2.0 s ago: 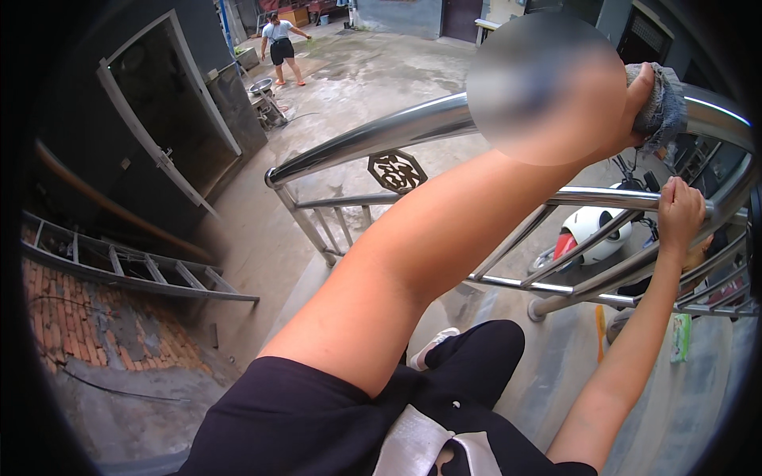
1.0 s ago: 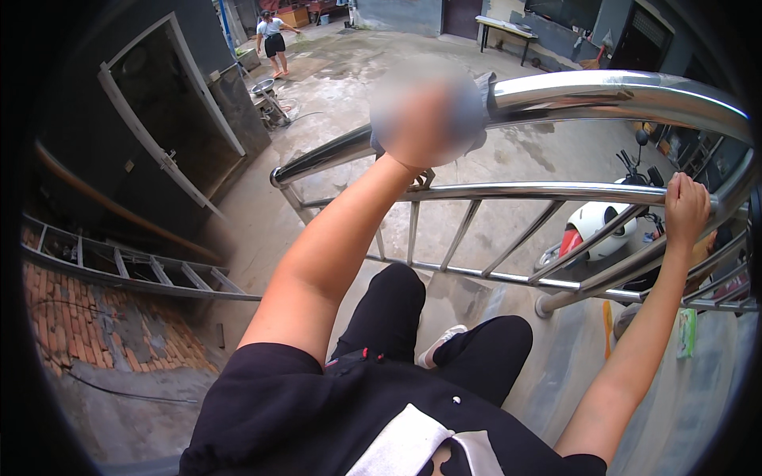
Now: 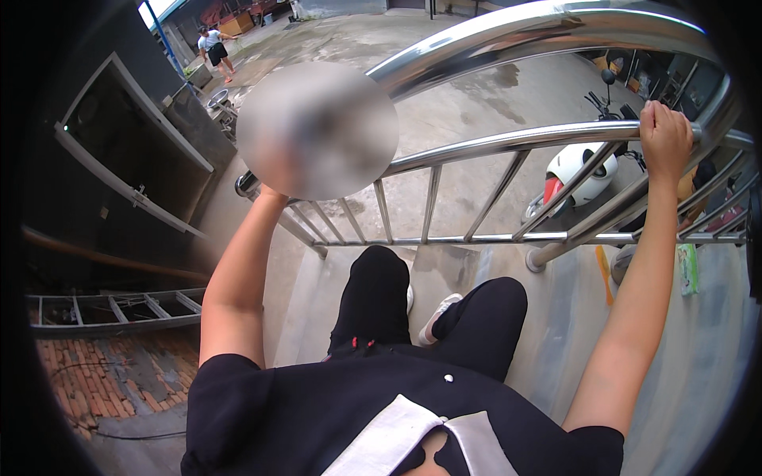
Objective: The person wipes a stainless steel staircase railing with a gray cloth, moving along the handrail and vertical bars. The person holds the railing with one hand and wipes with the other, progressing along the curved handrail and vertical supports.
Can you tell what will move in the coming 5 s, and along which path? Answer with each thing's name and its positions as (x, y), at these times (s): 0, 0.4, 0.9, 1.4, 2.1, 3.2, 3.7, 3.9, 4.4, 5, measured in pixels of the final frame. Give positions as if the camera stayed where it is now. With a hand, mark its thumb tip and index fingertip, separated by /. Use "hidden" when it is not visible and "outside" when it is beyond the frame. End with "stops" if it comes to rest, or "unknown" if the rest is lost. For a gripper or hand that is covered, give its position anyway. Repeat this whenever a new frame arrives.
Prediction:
gray-blue cloth: (305, 133) (339, 178) (442, 170) (606, 147) (579, 137) (474, 158) (445, 162) (441, 163) (446, 163) (439, 165)
left hand: (304, 143)/(295, 131) (338, 171)/(325, 153) (446, 186)/(446, 138) (596, 149)/(605, 120) (570, 151)/(571, 117) (467, 158)/(481, 129) (447, 169)/(450, 139) (449, 172)/(450, 147) (457, 174)/(460, 165) (450, 170)/(447, 142)

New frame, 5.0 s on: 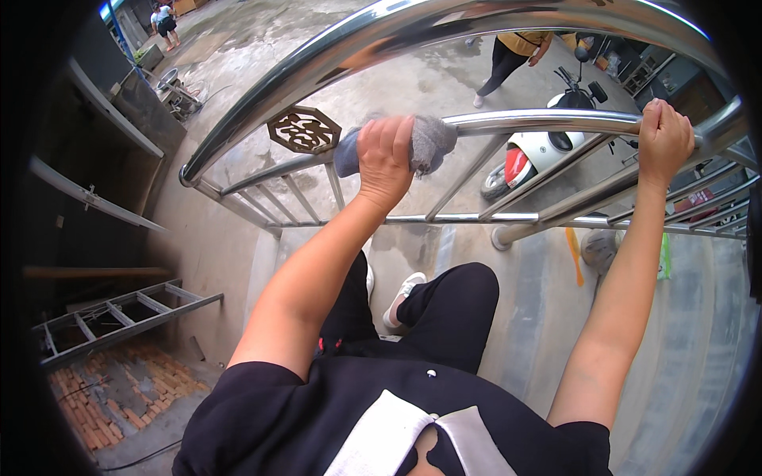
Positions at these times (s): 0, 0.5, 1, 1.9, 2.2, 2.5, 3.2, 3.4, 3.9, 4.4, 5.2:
gray-blue cloth: (402, 144) (397, 145) (407, 144) (415, 141) (408, 153) (477, 139) (536, 129) (541, 127) (532, 119) (517, 120) (511, 128)
left hand: (414, 149)/(412, 118) (407, 155)/(407, 124) (422, 152)/(429, 135) (420, 152)/(423, 114) (415, 170)/(414, 121) (484, 157)/(492, 101) (545, 140)/(546, 122) (543, 142)/(540, 118) (539, 138)/(530, 106) (520, 124)/(525, 96) (513, 136)/(510, 104)

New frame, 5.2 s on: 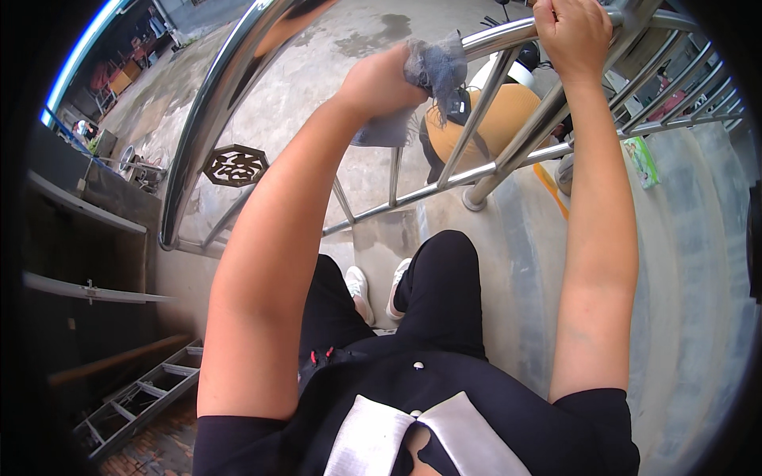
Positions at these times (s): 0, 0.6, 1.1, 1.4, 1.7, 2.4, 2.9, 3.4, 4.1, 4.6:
gray-blue cloth: (418, 88) (421, 89) (408, 98) (405, 103) (406, 99) (411, 104) (395, 104) (394, 103) (386, 105) (385, 110)
left hand: (421, 95)/(409, 66) (419, 93)/(412, 66) (416, 111)/(402, 64) (412, 119)/(399, 68) (413, 113)/(394, 74) (409, 113)/(407, 84) (395, 112)/(392, 83) (398, 113)/(388, 85) (384, 119)/(372, 84) (381, 113)/(375, 84)
right hand: outside/(549, 4) outside/(554, 9) outside/(555, 10) outside/(556, 9) outside/(556, 10) (550, 3)/(556, 11) (540, 8)/(548, 15) (541, 8)/(548, 17) (536, 9)/(542, 16) (520, 29)/(526, 16)

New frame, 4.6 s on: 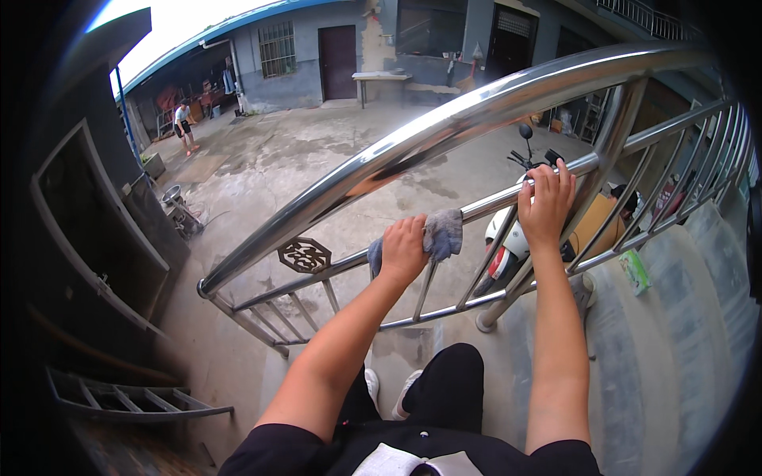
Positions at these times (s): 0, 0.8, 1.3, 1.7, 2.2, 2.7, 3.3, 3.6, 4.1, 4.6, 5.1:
gray-blue cloth: (426, 240) (426, 243) (425, 244) (417, 244) (416, 243) (409, 251) (461, 308) (601, 211) (560, 170) (508, 195) (511, 203)
left hand: (422, 242)/(422, 219) (430, 243)/(428, 220) (428, 243)/(429, 220) (424, 241)/(423, 217) (420, 243)/(418, 215) (422, 252)/(420, 220) (454, 316)/(460, 275) (408, 232)/(403, 234) (394, 235)/(391, 248) stops
right hand: (527, 185)/(532, 173) (470, 270)/(466, 247) (531, 170)/(543, 152) (497, 246)/(467, 232) (501, 251)/(472, 244) (452, 272)/(437, 272) (474, 280)/(461, 275) (582, 211)/(605, 200) (540, 181)/(551, 165) (478, 209)/(488, 190) (470, 204)/(486, 194)

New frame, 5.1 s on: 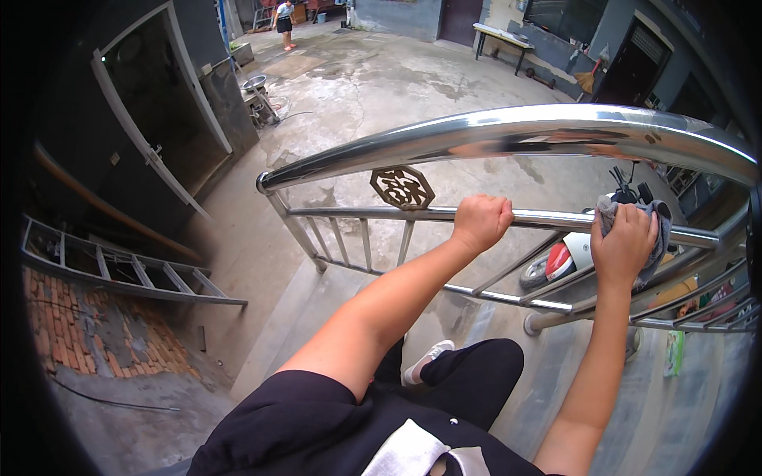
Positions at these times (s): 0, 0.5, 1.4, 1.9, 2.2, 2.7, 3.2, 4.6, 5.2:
gray-blue cloth: (636, 234) (629, 227) (625, 230) (626, 229) (625, 229) (624, 231) (620, 230) (678, 258) (629, 251)
left hand: (508, 204)/(500, 215) (508, 203)/(499, 214) (504, 203)/(497, 215) (503, 203)/(497, 214) (504, 203)/(498, 214) (504, 203)/(498, 215) (504, 204)/(497, 214) (497, 201)/(491, 212) (494, 199)/(488, 206)
right hand: (599, 213)/(617, 212) (596, 208)/(613, 210) (593, 208)/(611, 210) (591, 209)/(611, 210) (590, 211)/(609, 210) (588, 213)/(607, 210) (585, 214)/(605, 209) (680, 261)/(679, 255) (624, 238)/(630, 235)

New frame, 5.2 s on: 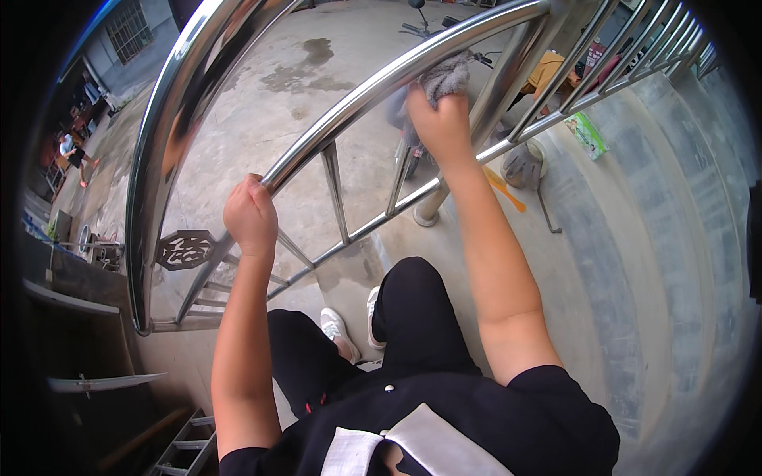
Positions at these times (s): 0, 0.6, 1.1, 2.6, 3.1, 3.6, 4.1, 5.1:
gray-blue cloth: (433, 93) (401, 153) (402, 167) (402, 169) (403, 173) (393, 178) (395, 178) (405, 172)
left hand: (251, 180)/(261, 185) (252, 183)/(263, 186) (263, 174)/(268, 185) (266, 173)/(274, 183) (265, 176)/(273, 185) (256, 177)/(264, 187) (255, 174)/(267, 184) (272, 170)/(276, 183)
right hand: (412, 87)/(420, 77) (393, 141)/(400, 141) (393, 158)/(398, 151) (396, 160)/(400, 154) (395, 164)/(398, 159) (383, 169)/(389, 166) (386, 171)/(392, 165) (399, 163)/(403, 156)

